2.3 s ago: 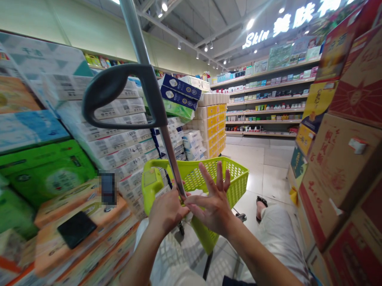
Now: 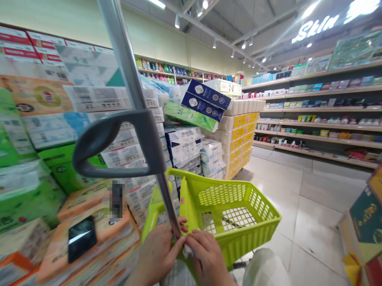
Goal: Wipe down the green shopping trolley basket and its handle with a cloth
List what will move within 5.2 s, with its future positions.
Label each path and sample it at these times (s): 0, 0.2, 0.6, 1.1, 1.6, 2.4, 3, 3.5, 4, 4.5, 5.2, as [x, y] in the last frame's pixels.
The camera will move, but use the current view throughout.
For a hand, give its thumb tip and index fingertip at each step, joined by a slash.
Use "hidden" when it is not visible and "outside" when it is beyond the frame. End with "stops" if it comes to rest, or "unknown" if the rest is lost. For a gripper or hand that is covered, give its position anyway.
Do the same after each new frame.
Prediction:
green shopping trolley: [209, 222] [208, 223] [210, 233] [211, 240] [211, 245] [211, 247] [211, 254] [211, 252] [211, 255] stops
small white cloth: [187, 248] [189, 244] [193, 246] [188, 259] [187, 260] [210, 252] [190, 262] [187, 261] [190, 257] [189, 263] [212, 256]
left hand: [184, 236]/[187, 230] [186, 231]/[189, 230] [186, 234]/[187, 234] [185, 244]/[184, 241] [185, 249]/[183, 236] [181, 257]/[179, 241] [183, 256]/[179, 244] [183, 256]/[178, 245] [183, 258]/[179, 248] stops
right hand: [193, 250]/[183, 238] [193, 247]/[184, 234] [198, 258]/[188, 238] [193, 272]/[184, 250] [196, 274]/[187, 252] [211, 260]/[202, 246] [196, 270]/[187, 251] [192, 272]/[182, 255] [192, 265]/[184, 256] [193, 272]/[183, 258] [214, 263]/[207, 249]

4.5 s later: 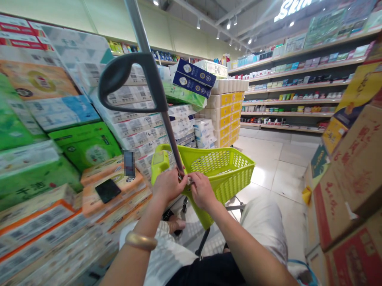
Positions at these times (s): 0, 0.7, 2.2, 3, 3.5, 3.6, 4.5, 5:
small white cloth: [190, 180] [205, 178] [211, 177] [205, 179] [202, 181] [209, 179] [199, 182] [201, 186]
left hand: [186, 176]/[182, 174] [186, 175]/[183, 175] [182, 174]/[173, 159] [201, 189]/[202, 183] [197, 191]/[199, 184] stops
right hand: [193, 184]/[186, 178] [207, 182]/[201, 176] [214, 179]/[208, 175] [206, 182]/[201, 177] [204, 184]/[199, 179] [211, 181]/[206, 177] [202, 186]/[195, 179] [202, 192]/[199, 188]

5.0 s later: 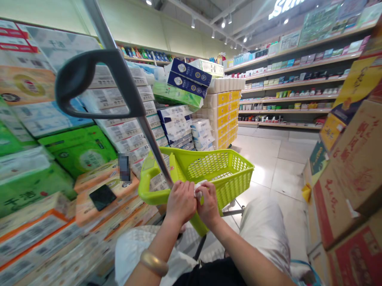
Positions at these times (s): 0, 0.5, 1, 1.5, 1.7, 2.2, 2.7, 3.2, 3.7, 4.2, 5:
small white cloth: [199, 189] [200, 195] [201, 196] [204, 195] [212, 190] [208, 194] [206, 200] [214, 187] [215, 182] [214, 184] [200, 188]
right hand: [200, 196]/[196, 191] [200, 195]/[196, 191] [201, 197]/[197, 192] [203, 196]/[201, 191] [213, 192]/[210, 187] [210, 196]/[208, 191] [208, 202]/[205, 198] [213, 190]/[213, 184] [219, 185]/[213, 180] [216, 185]/[210, 182] [203, 192]/[196, 186]

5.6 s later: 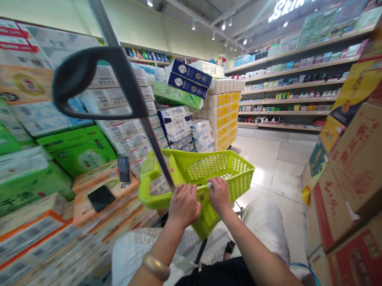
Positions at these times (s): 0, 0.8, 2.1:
small white cloth: [210, 185] [221, 183] [200, 189]
right hand: [212, 186]/[207, 184] [224, 186]/[219, 180] [205, 191]/[198, 184]

